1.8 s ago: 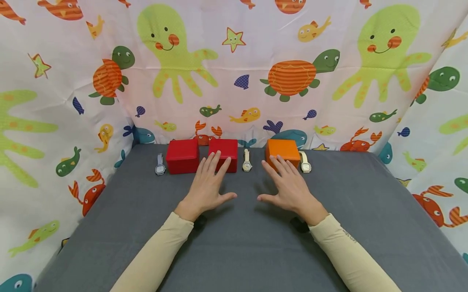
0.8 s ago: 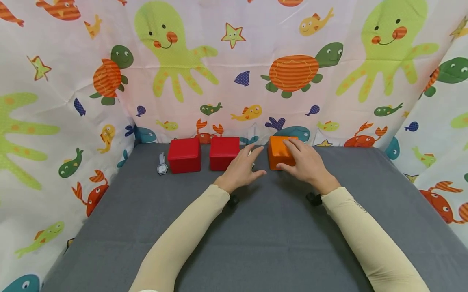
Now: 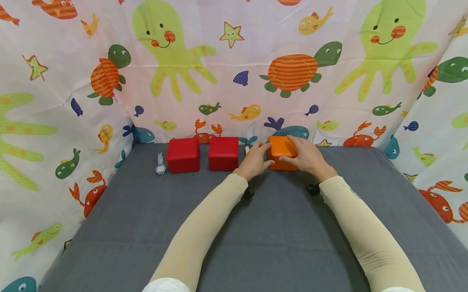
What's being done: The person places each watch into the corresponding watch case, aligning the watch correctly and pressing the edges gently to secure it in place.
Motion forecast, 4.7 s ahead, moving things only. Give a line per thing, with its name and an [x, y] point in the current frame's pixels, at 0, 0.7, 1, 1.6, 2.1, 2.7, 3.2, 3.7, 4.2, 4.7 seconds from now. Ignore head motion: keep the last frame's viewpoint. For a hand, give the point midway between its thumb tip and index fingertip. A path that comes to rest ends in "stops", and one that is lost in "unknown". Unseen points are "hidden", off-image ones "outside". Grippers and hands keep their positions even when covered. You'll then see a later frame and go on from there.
orange watch box: [283, 152] [283, 154] [284, 154] [283, 158] [283, 164] [284, 172] stops
left hand: [275, 152] [279, 153] [280, 153] [279, 158] [279, 165] [279, 172] [277, 173] [273, 177] stops
right hand: [285, 147] [288, 152] [288, 152] [288, 157] [289, 164] [289, 171] [292, 172] stops

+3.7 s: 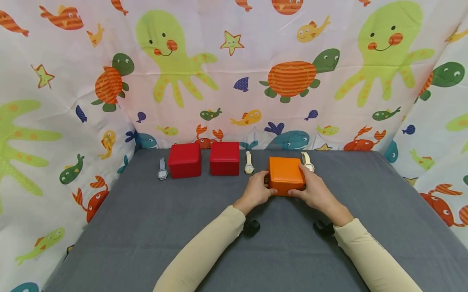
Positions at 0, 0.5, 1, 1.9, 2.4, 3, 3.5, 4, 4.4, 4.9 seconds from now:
right hand: [294, 177] [293, 178] [292, 178] [289, 183] [290, 185] [292, 184] [293, 181] [293, 174] [294, 168] [294, 160]

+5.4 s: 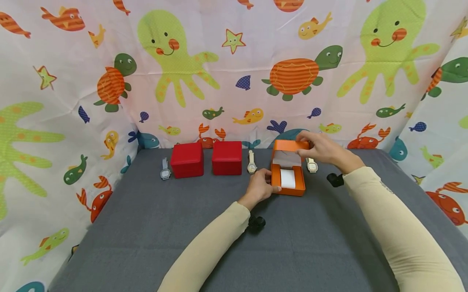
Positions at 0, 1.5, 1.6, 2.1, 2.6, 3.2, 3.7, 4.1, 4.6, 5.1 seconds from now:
left hand: [277, 180] [277, 180] [278, 179] [286, 175] [290, 176] [290, 176] [290, 176] [290, 177] [291, 174] [287, 170]
right hand: [296, 147] [305, 135] [309, 137] [315, 149] [314, 157] [312, 161] [312, 161] [311, 161] [311, 162] [310, 165]

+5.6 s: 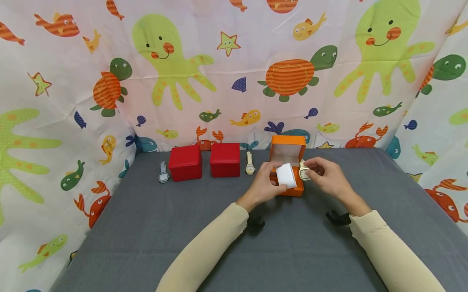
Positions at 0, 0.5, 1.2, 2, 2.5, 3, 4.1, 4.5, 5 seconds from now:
gold watch with square face: [305, 174] [294, 172] [287, 174] [283, 173] [282, 170] [283, 168] [277, 169] [280, 176] [282, 180]
white watch cushion: [286, 176] [282, 180] [278, 178] [273, 173] [272, 173] [273, 171] [270, 169] [274, 173] [276, 175]
left hand: [286, 174] [283, 178] [279, 177] [273, 173] [273, 172] [273, 171] [270, 170] [272, 172] [275, 176]
right hand: [306, 167] [296, 166] [287, 168] [280, 174] [281, 171] [283, 169] [283, 169] [285, 170] [285, 175]

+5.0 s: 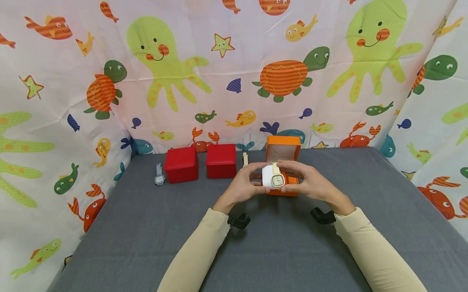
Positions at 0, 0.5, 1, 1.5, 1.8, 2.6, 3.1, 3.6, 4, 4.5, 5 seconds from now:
gold watch with square face: [277, 180] [274, 182] [273, 179] [273, 180] [274, 180] [276, 176] [277, 173] [281, 170] [282, 170] [282, 172] [281, 174]
white watch cushion: [271, 176] [273, 179] [271, 175] [272, 176] [273, 177] [275, 181] [277, 178] [281, 174] stops
left hand: [270, 176] [272, 178] [271, 176] [272, 177] [273, 177] [275, 180] [276, 176] [280, 172] stops

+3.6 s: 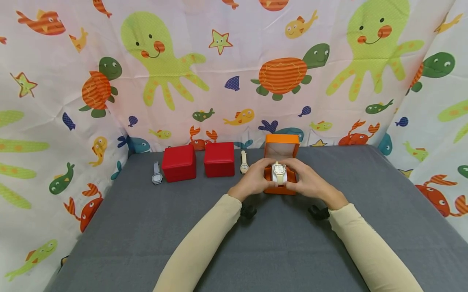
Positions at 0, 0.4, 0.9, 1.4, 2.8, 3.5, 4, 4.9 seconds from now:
orange watch box: [281, 163] [281, 163] [281, 163] [281, 163] [281, 165] [281, 168] [282, 174] [281, 175]
left hand: [278, 172] [280, 172] [280, 174] [280, 175] [271, 178] stops
right hand: [282, 172] [284, 172] [283, 174] [283, 174] [289, 141] [290, 149] [292, 169] [289, 179]

